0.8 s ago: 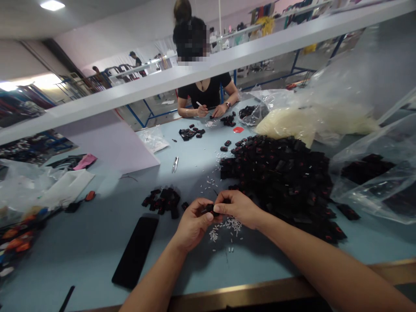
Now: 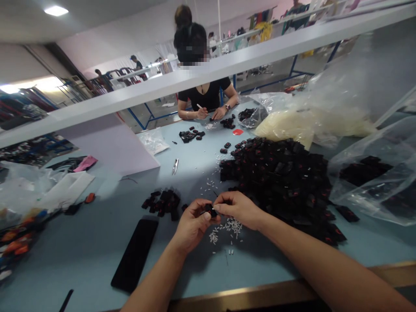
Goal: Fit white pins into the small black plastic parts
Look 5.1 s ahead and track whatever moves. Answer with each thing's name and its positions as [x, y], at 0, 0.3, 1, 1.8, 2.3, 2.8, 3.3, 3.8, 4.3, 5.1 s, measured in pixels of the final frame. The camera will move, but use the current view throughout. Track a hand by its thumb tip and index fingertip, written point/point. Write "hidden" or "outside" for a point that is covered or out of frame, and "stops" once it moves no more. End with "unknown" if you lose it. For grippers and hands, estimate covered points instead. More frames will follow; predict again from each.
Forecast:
small black plastic part: [211, 210] [211, 210] [201, 202] [204, 204] [205, 205] [205, 206] [206, 207] [207, 206] [207, 209] [211, 209]
thin black hand tool: [228, 203] [228, 203] [218, 204] [226, 199] [228, 197] [228, 197] [227, 200] stops
small white pin: [213, 208] [213, 208] [201, 200] [203, 201] [203, 203] [203, 203] [204, 204] [205, 204] [205, 205] hidden
small white pin: hidden hidden hidden [218, 197] [216, 196] [216, 202] [213, 203] stops
left hand: [211, 214]/[210, 204] [210, 213]/[209, 203] [202, 204]/[200, 197] [204, 206]/[203, 198] [206, 208]/[205, 199] [206, 208]/[204, 200] [206, 209]/[206, 201] [206, 209]/[206, 201] [207, 211]/[207, 203] [211, 214]/[208, 206]
right hand: [214, 207]/[214, 211] [215, 205]/[215, 210] [219, 211]/[219, 213] [221, 199]/[216, 202] [220, 197]/[217, 202] [218, 203]/[217, 202] [216, 204]/[213, 204] [215, 205]/[212, 204] [217, 204]/[215, 205] [213, 205]/[214, 207]

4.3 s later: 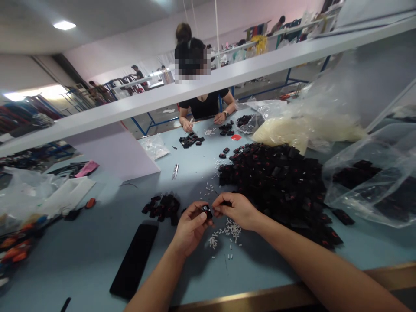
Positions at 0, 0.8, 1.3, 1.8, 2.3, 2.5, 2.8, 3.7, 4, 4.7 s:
left hand: [207, 214]/[207, 206] [211, 217]/[208, 209] [212, 221]/[209, 210] [210, 217]/[208, 210] [212, 220]/[210, 210] [212, 218]/[210, 210] [204, 210]/[202, 202] [207, 212]/[206, 203] [209, 215]/[208, 206] [209, 215]/[209, 207]
right hand: [216, 208]/[214, 208] [212, 208]/[214, 211] [212, 216]/[217, 214] [213, 212]/[212, 214] [214, 213]/[214, 216] [213, 213]/[214, 215] [214, 205]/[214, 207] [217, 198]/[217, 199] [221, 191]/[217, 190] [223, 189]/[216, 188]

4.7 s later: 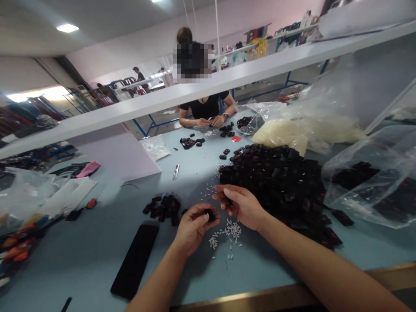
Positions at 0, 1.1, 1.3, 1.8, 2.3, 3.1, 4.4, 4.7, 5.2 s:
right hand: [224, 190]/[217, 189] [223, 191]/[217, 189] [223, 190]/[216, 189] [223, 190]/[216, 189] [223, 191]/[217, 190] [223, 191]/[217, 189] [223, 190]/[217, 189] [223, 190]/[217, 189] [225, 200]/[214, 190]

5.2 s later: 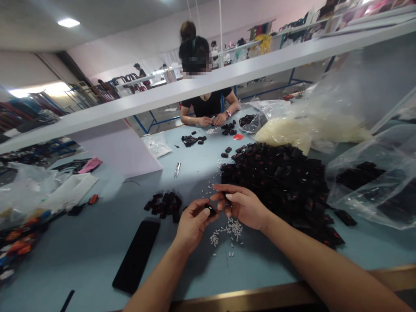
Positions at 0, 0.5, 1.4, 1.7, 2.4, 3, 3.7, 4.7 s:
thin black hand tool: [228, 200] [226, 201] [226, 196] [227, 196] [227, 196] [226, 199] [229, 199] [239, 186]
right hand: [227, 198]/[216, 188] [231, 206]/[216, 189] [218, 200]/[216, 202] [218, 200]/[217, 203] [218, 200]/[217, 203] [218, 203]/[215, 208] [219, 199]/[214, 198] [241, 174]/[240, 172]

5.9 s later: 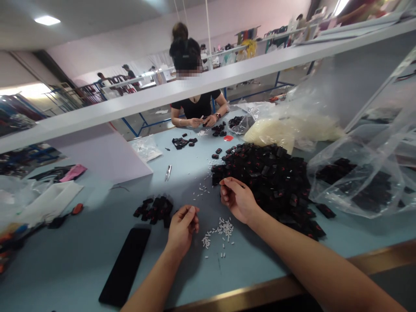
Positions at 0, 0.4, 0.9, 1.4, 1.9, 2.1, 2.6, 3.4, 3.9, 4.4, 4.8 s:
small black plastic part: [178, 214] [178, 214] [183, 216] [184, 221] [187, 221] [189, 221] [197, 225] [197, 212] [198, 214] [202, 215] [203, 216]
thin black hand tool: [224, 191] [224, 191] [226, 196] [223, 209] [221, 213] [215, 222] [214, 221] [225, 195] [222, 199] [218, 206] [218, 207]
small white pin: hidden hidden hidden hidden hidden hidden hidden [209, 202] [207, 206] [204, 212] [204, 213]
right hand: [224, 180]/[223, 184] [225, 177]/[224, 186] [224, 178]/[218, 193] [210, 204]/[212, 212] [209, 207]/[208, 211] [206, 219]/[203, 217] [208, 215]/[204, 217] [213, 198]/[209, 196] [209, 202]/[208, 201] [204, 210]/[206, 215] [205, 213]/[208, 218]

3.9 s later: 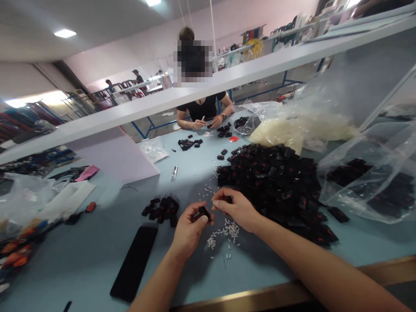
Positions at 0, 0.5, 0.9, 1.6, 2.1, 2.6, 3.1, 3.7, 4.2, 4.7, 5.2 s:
thin black hand tool: [227, 199] [223, 206] [223, 208] [224, 206] [223, 212] [219, 229] [219, 224] [226, 200] [225, 202] [223, 205] [222, 207]
small white pin: [213, 206] [209, 212] [209, 212] [209, 214] [201, 209] [201, 207] [202, 208] hidden hidden hidden hidden
left hand: [208, 216]/[205, 205] [212, 220]/[209, 207] [214, 221]/[211, 209] [212, 222]/[211, 208] [204, 213]/[200, 203] [203, 211]/[200, 202] [204, 211]/[201, 202] [207, 215]/[204, 204] [209, 218]/[206, 206] [212, 221]/[209, 208] [213, 223]/[211, 209]
right hand: [214, 202]/[214, 201] [210, 210]/[212, 215] [210, 213]/[214, 218] [210, 215]/[214, 217] [215, 219]/[214, 218] [220, 229]/[221, 227] [220, 225]/[217, 220] [216, 206]/[213, 206] [210, 209]/[213, 212] [210, 214]/[213, 217] [208, 217]/[215, 214]

